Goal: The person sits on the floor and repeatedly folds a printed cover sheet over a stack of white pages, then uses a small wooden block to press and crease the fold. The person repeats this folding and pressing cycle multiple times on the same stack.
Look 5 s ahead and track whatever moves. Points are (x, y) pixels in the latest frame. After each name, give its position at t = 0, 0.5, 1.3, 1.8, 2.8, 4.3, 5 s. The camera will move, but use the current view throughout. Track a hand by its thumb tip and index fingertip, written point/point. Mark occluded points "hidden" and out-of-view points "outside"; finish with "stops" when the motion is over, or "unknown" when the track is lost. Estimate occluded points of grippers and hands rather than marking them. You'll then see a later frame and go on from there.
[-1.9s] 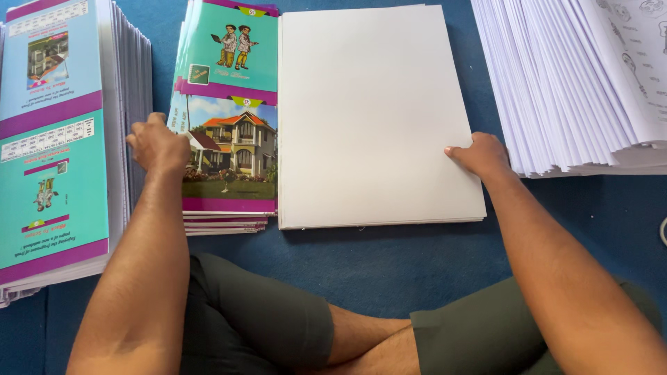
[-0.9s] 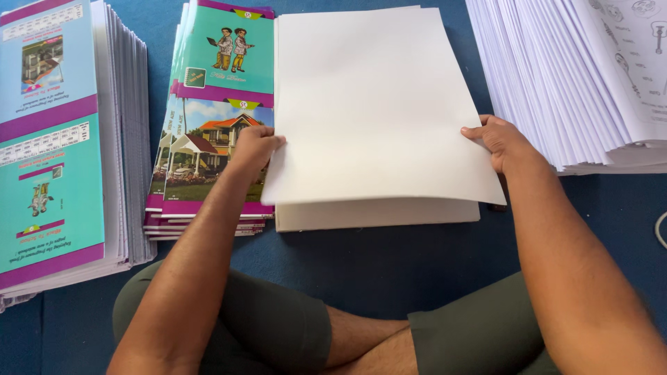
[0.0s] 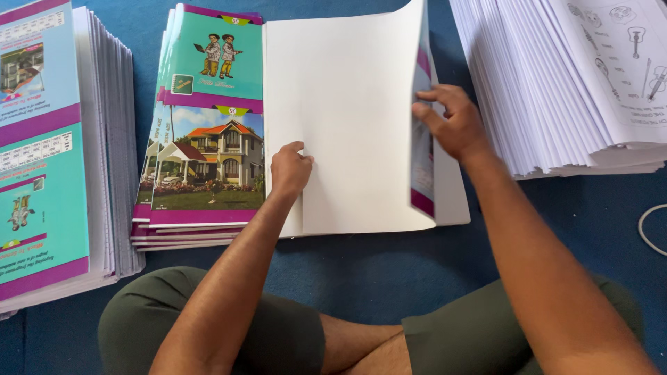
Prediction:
printed cover sheet with white back: (380, 123) (375, 123) (361, 116) (359, 115) (355, 115) (354, 124) (352, 120)
left hand: (309, 159)/(301, 145) (314, 162)/(303, 155) (329, 145)/(323, 152) (321, 150)/(298, 139) (322, 157)/(296, 134) (354, 186)/(346, 134) (350, 184)/(343, 131)
right hand: (417, 108)/(420, 95) (370, 134)/(367, 112) (342, 138)/(343, 111) (350, 134)/(365, 95) (343, 141)/(356, 103) (352, 139)/(364, 105) (375, 136)/(375, 112)

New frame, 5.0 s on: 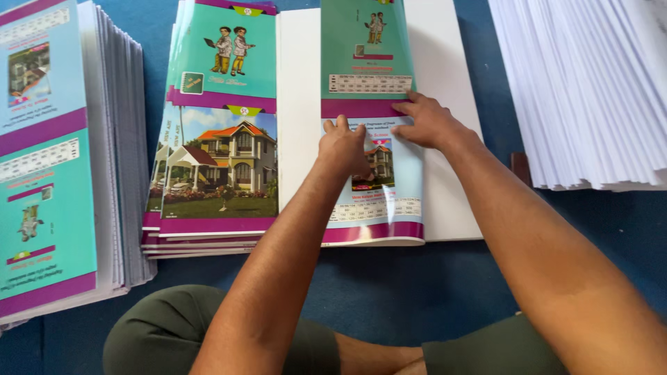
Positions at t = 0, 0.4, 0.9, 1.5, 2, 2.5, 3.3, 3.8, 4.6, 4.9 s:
printed cover sheet with white back: (370, 115) (367, 111) (362, 111) (363, 111) (363, 112) (364, 113) (365, 117) (366, 123) (370, 134) (370, 137)
small brown wooden block: (520, 173) (520, 173) (518, 200) (507, 169) (459, 130) (420, 142) (412, 90) (409, 59) (409, 20) (411, 12)
left hand: (367, 182)/(360, 126) (363, 178)/(357, 126) (355, 180)/(354, 126) (356, 180)/(354, 124) (357, 179)/(355, 126) (358, 180)/(354, 131) (360, 188)/(357, 132) (375, 169)/(364, 135) (376, 183)/(370, 143) (376, 185)/(363, 151)
right hand: (394, 132)/(395, 105) (488, 145)/(491, 142) (502, 177)/(510, 175) (488, 162)/(507, 154) (454, 136)/(447, 114) (419, 151)/(404, 128) (417, 110)/(408, 89) (417, 84)/(410, 60) (420, 54)/(421, 27) (421, 47)/(425, 20)

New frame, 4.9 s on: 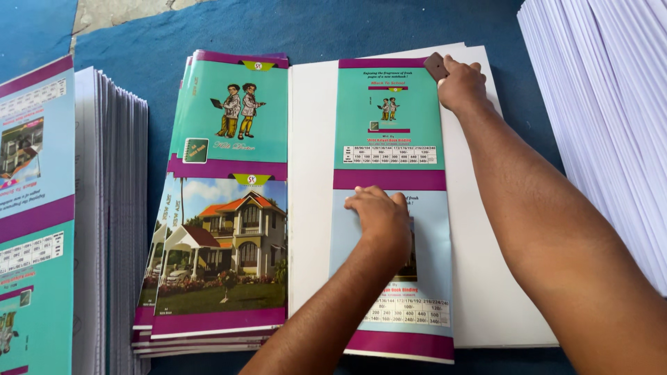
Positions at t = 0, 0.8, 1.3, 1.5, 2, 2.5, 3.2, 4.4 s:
printed cover sheet with white back: (390, 182) (386, 176) (384, 167) (382, 162) (379, 156) stops
small brown wooden block: (439, 70) (434, 87) (430, 120) (428, 138) (423, 182) (425, 230) (435, 297) (537, 226)
left hand: (396, 236)/(382, 198) (396, 219)/(385, 178) (376, 216)/(374, 182) (372, 226)/(371, 177) (369, 218)/(369, 170) (372, 221)/(368, 166) (373, 221)/(368, 163) (423, 215)/(391, 186)
right hand: (444, 82)/(448, 53) (435, 95)/(438, 69) (432, 125)/(430, 99) (428, 142)/(423, 114) (423, 181)/(412, 155) (435, 222)/(413, 204) (445, 275)/(418, 268) (523, 199)/(537, 186)

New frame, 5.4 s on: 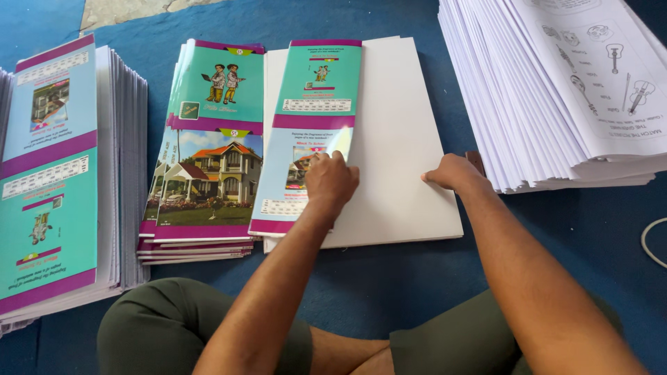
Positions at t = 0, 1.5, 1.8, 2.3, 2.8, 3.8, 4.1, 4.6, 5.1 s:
printed cover sheet with white back: (313, 126) (226, 118) (223, 120) (218, 133) stops
printed cover sheet with white back: (375, 141) (375, 141) (375, 141) (375, 141) (346, 140) (356, 139) (365, 136) (366, 140) (368, 132)
left hand: (351, 167)/(336, 163) (194, 136)/(182, 125) (202, 163)/(181, 136) (206, 180)/(175, 161) (235, 161)/(220, 143) (278, 168)/(274, 160) (294, 173)/(288, 161) (314, 178)/(306, 161) (314, 183)/(308, 171)
right hand: (424, 178)/(444, 174) (431, 177)/(453, 172) (432, 177)/(456, 175) (427, 168)/(455, 165) (433, 165)/(458, 149) (447, 144)/(453, 134) (462, 134)/(466, 124) (422, 113)/(432, 113) (376, 150)/(375, 123)

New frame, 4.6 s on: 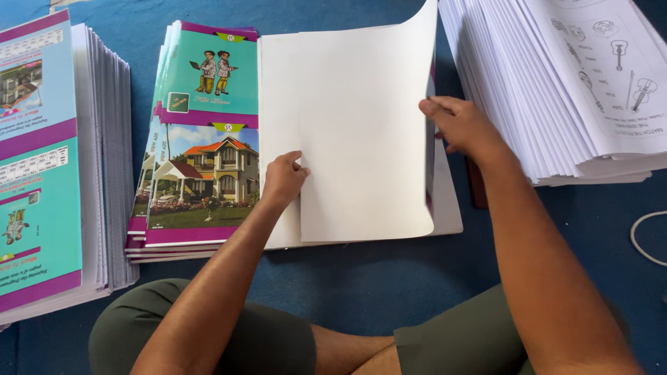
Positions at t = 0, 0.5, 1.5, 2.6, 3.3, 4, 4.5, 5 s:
printed cover sheet with white back: (375, 135) (377, 128) (356, 119) (355, 123) (353, 123) (353, 123) (354, 128) (354, 131)
left hand: (307, 170)/(299, 153) (307, 176)/(301, 162) (326, 151)/(327, 161) (320, 166)/(289, 141) (315, 167)/(294, 143) (326, 166)/(327, 156) (346, 188)/(344, 151) (345, 192)/(342, 152)
right hand: (421, 106)/(430, 105) (372, 143)/(371, 115) (358, 137)/(366, 104) (350, 151)/(360, 117) (348, 152)/(358, 119) (349, 155)/(359, 122) (357, 139)/(368, 102) (354, 141)/(367, 110)

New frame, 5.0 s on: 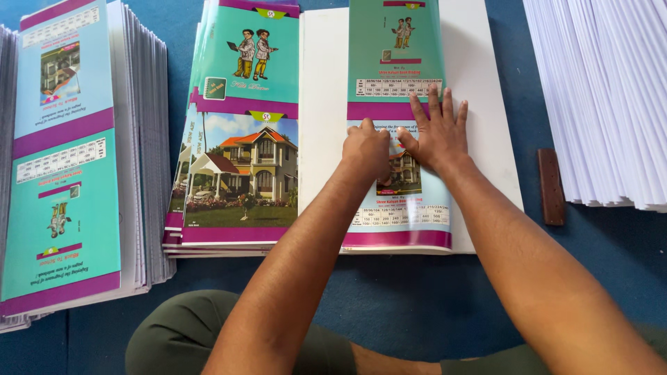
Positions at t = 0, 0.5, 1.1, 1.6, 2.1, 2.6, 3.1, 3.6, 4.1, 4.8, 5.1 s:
printed cover sheet with white back: (396, 117) (395, 114) (393, 110) (390, 111) (390, 111) (391, 113) (393, 117) (395, 122) (397, 129) (398, 137) (398, 139)
small brown wooden block: (550, 186) (550, 186) (550, 186) (536, 189) (530, 160) (445, 142) (443, 127) (442, 80) (442, 47) (446, 9) (448, 9)
left hand: (383, 184)/(382, 140) (381, 182)/(380, 139) (378, 178)/(380, 133) (371, 180)/(375, 133) (369, 179)/(375, 133) (374, 179)/(386, 126) (375, 179)/(386, 134) (389, 164)/(392, 139) (384, 184)/(386, 140) (385, 199)/(387, 148) (389, 196)/(389, 146)
right hand: (397, 129)/(413, 93) (407, 123)/(416, 93) (519, 148)/(525, 145) (522, 168)/(526, 161) (507, 150)/(521, 141) (441, 143)/(428, 118) (443, 134)/(432, 117) (446, 95)/(435, 77) (448, 70)/(442, 52) (452, 40)/(458, 17) (453, 40)/(461, 19)

